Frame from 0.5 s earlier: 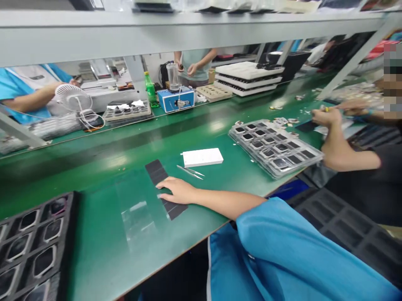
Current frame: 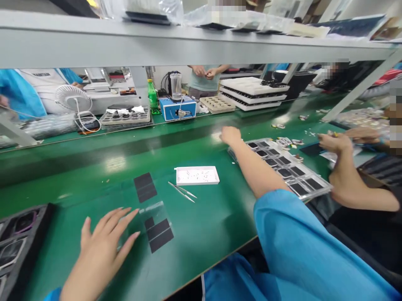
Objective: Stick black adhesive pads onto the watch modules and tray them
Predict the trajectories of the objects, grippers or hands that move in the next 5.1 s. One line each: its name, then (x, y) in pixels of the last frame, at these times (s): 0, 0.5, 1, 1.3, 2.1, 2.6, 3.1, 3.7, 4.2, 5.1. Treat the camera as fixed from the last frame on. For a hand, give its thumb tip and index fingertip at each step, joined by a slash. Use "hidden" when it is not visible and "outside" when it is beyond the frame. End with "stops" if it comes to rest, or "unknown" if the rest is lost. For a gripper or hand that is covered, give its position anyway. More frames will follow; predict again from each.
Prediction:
smartwatch module with yellow battery: (223, 146) (204, 150) (178, 155) (137, 209) (138, 214) (141, 212) (134, 207) (140, 212) (141, 212) (146, 219)
left hand: (133, 230)/(140, 213) (142, 208)/(144, 201) (143, 205)/(144, 196) (144, 212)/(145, 187) (149, 223)/(140, 204) (152, 220)/(141, 204) (137, 208)/(137, 192) (145, 218)/(142, 199) (149, 216)/(144, 200) (148, 218)/(151, 204)
right hand: (217, 134)/(219, 134) (226, 140)/(229, 142) (180, 161)/(177, 144) (146, 213)/(137, 192) (147, 213)/(145, 215) (151, 212)/(147, 215) (185, 172)/(181, 172) (152, 205)/(152, 205) (152, 207)/(151, 208) (149, 208)/(149, 198)

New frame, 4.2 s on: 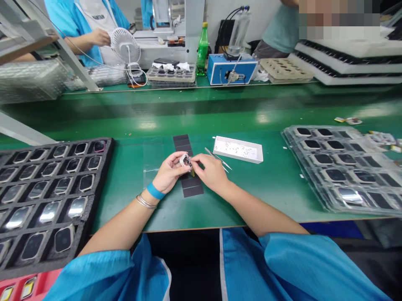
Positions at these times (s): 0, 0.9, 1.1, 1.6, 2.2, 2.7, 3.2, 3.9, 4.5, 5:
smartwatch module with yellow battery: (186, 161) (191, 168) (191, 168) (176, 161) (177, 166) (177, 165) (184, 170) (182, 170) (186, 168) (185, 167)
left hand: (191, 167)/(186, 154) (190, 169)/(192, 160) (192, 169)/(194, 161) (180, 159)/(181, 155) (181, 163)/(181, 160) (182, 162)/(182, 160) (188, 167)/(188, 165) (188, 166)/(187, 164) (190, 170)/(192, 162) (185, 166)/(189, 159)
right hand: (192, 162)/(191, 163) (194, 160)/(193, 153) (194, 160)/(191, 155) (191, 165)/(189, 165) (187, 171)/(187, 174) (190, 168)/(192, 171) (185, 170)/(191, 168) (187, 171)/(188, 170) (191, 160)/(190, 161) (187, 166)/(183, 169)

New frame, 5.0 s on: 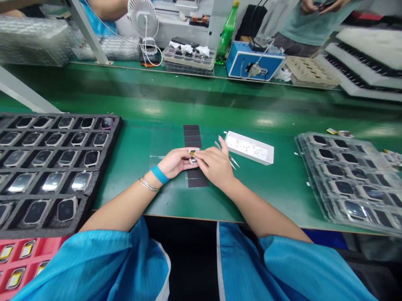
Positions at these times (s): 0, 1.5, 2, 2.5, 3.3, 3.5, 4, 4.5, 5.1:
smartwatch module with yellow battery: (193, 156) (110, 141) (50, 137) (109, 143) (178, 144) (172, 137) stops
left hand: (193, 156)/(198, 150) (124, 147)/(96, 118) (58, 144)/(45, 124) (108, 145)/(111, 138) (180, 147)/(171, 136) (180, 139)/(168, 133) (179, 143)/(162, 133) stops
right hand: (196, 156)/(191, 158) (197, 152)/(200, 143) (195, 153)/(197, 146) (195, 153)/(193, 147) (197, 155)/(193, 150) (198, 156)/(195, 153) (198, 156)/(197, 152) (199, 155)/(199, 150) (200, 155)/(200, 149)

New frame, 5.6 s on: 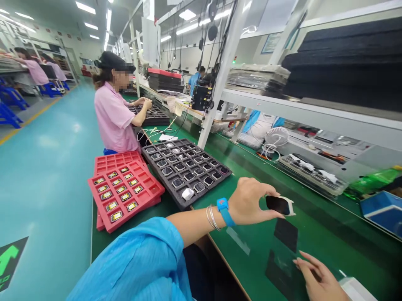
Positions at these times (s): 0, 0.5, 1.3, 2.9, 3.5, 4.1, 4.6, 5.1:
smartwatch module with yellow battery: (280, 205) (190, 144) (181, 142) hidden hidden hidden hidden hidden
smartwatch module with yellow battery: hidden hidden hidden outside (322, 254) (318, 250) stops
left hand: (285, 220)/(274, 197) (192, 149)/(189, 140) (183, 144)/(178, 138) (306, 252)/(307, 250) (313, 249)/(311, 246) (307, 261)/(304, 236) (309, 266)/(299, 236) (312, 263)/(298, 234)
right hand: (299, 259)/(298, 254) (294, 257)/(294, 255) (290, 257)/(289, 257) outside (312, 263)/(309, 244) (311, 260)/(310, 259) (308, 259)/(304, 255) (314, 261)/(304, 256)

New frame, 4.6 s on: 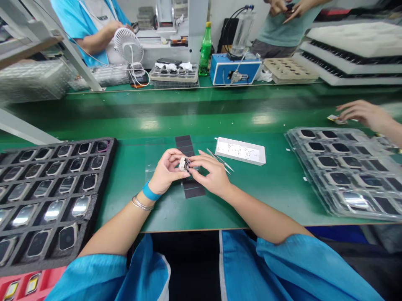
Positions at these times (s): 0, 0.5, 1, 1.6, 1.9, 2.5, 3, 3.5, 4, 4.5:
smartwatch module with yellow battery: (185, 164) (185, 161) (184, 161) (179, 160) (187, 169) (188, 172) (174, 160) (175, 163) (179, 166) (184, 170)
left hand: (190, 176)/(179, 155) (191, 170)/(179, 153) (184, 166)/(180, 154) (178, 165)/(174, 154) (186, 174)/(186, 159) (194, 167)/(192, 165) (174, 155)/(174, 154) (176, 158)/(176, 158) (183, 162)/(183, 159) (189, 165)/(190, 163)
right hand: (189, 168)/(187, 168) (193, 165)/(189, 167) (200, 155)/(202, 156) (192, 161)/(194, 153) (192, 161)/(192, 154) (192, 162)/(187, 157) (186, 173)/(185, 175) (185, 173)/(185, 175) (189, 168)/(194, 171) (185, 169)/(193, 166)

